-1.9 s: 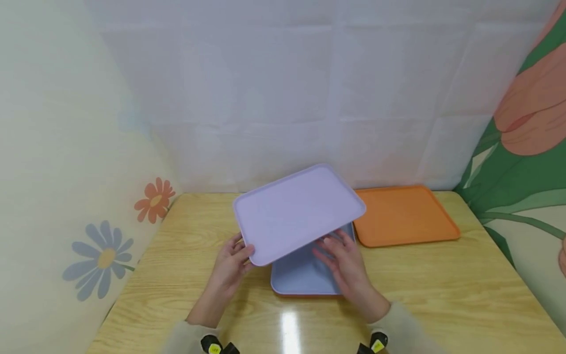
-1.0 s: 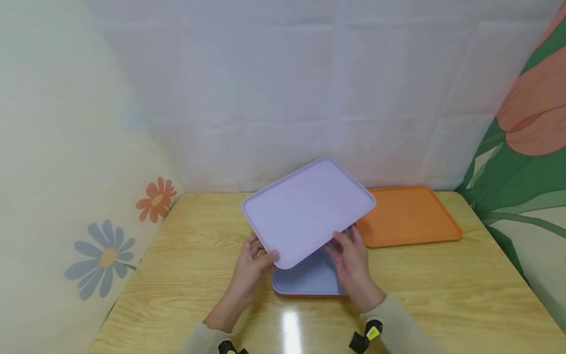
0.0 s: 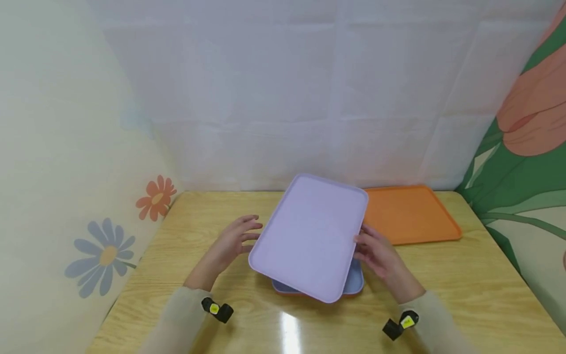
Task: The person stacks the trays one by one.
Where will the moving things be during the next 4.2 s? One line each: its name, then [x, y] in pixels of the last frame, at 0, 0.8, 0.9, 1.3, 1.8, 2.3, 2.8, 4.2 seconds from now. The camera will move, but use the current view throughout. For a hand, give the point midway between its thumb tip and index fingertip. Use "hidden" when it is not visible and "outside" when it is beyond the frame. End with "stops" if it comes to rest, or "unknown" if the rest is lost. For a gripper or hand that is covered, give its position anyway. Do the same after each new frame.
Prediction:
left hand: [240, 218] [257, 226] [257, 225] [257, 221] [260, 221] [261, 224] [261, 225] [262, 231]
right hand: [334, 229] [337, 226] [337, 224] [334, 218] [335, 217] [335, 219] [333, 221] [356, 221]

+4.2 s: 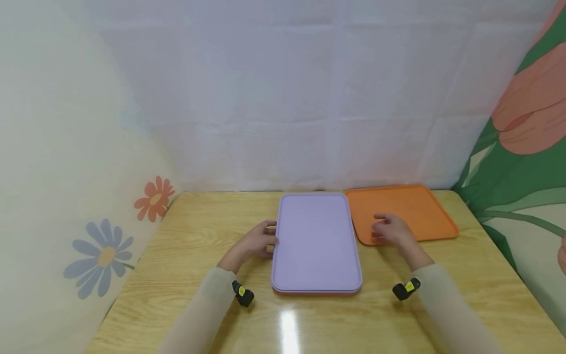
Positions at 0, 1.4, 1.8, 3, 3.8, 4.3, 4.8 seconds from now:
orange plastic tray: [401, 212] [401, 212] [401, 215] hidden [387, 208] [363, 215] [347, 216]
left hand: [261, 231] [260, 232] [260, 233] [260, 232] [261, 230] [261, 222] [265, 218]
right hand: [354, 221] [426, 208] [429, 215] unknown

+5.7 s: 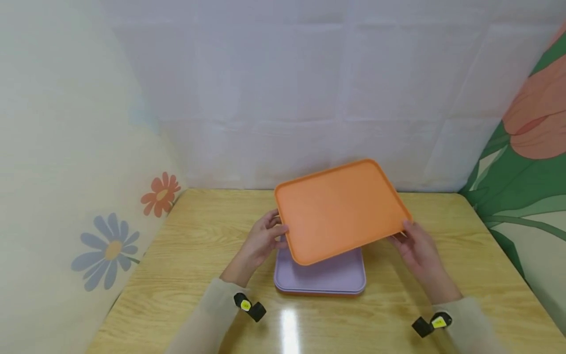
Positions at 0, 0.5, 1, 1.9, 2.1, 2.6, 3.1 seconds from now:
orange plastic tray: [341, 210] [337, 203] [338, 200] [329, 216] [327, 224] [326, 227] hidden
left hand: [269, 217] [270, 216] [272, 216] [259, 212] [264, 211] [268, 214] unknown
right hand: [380, 216] [352, 224] [349, 217] [350, 216] [350, 217] [346, 212] unknown

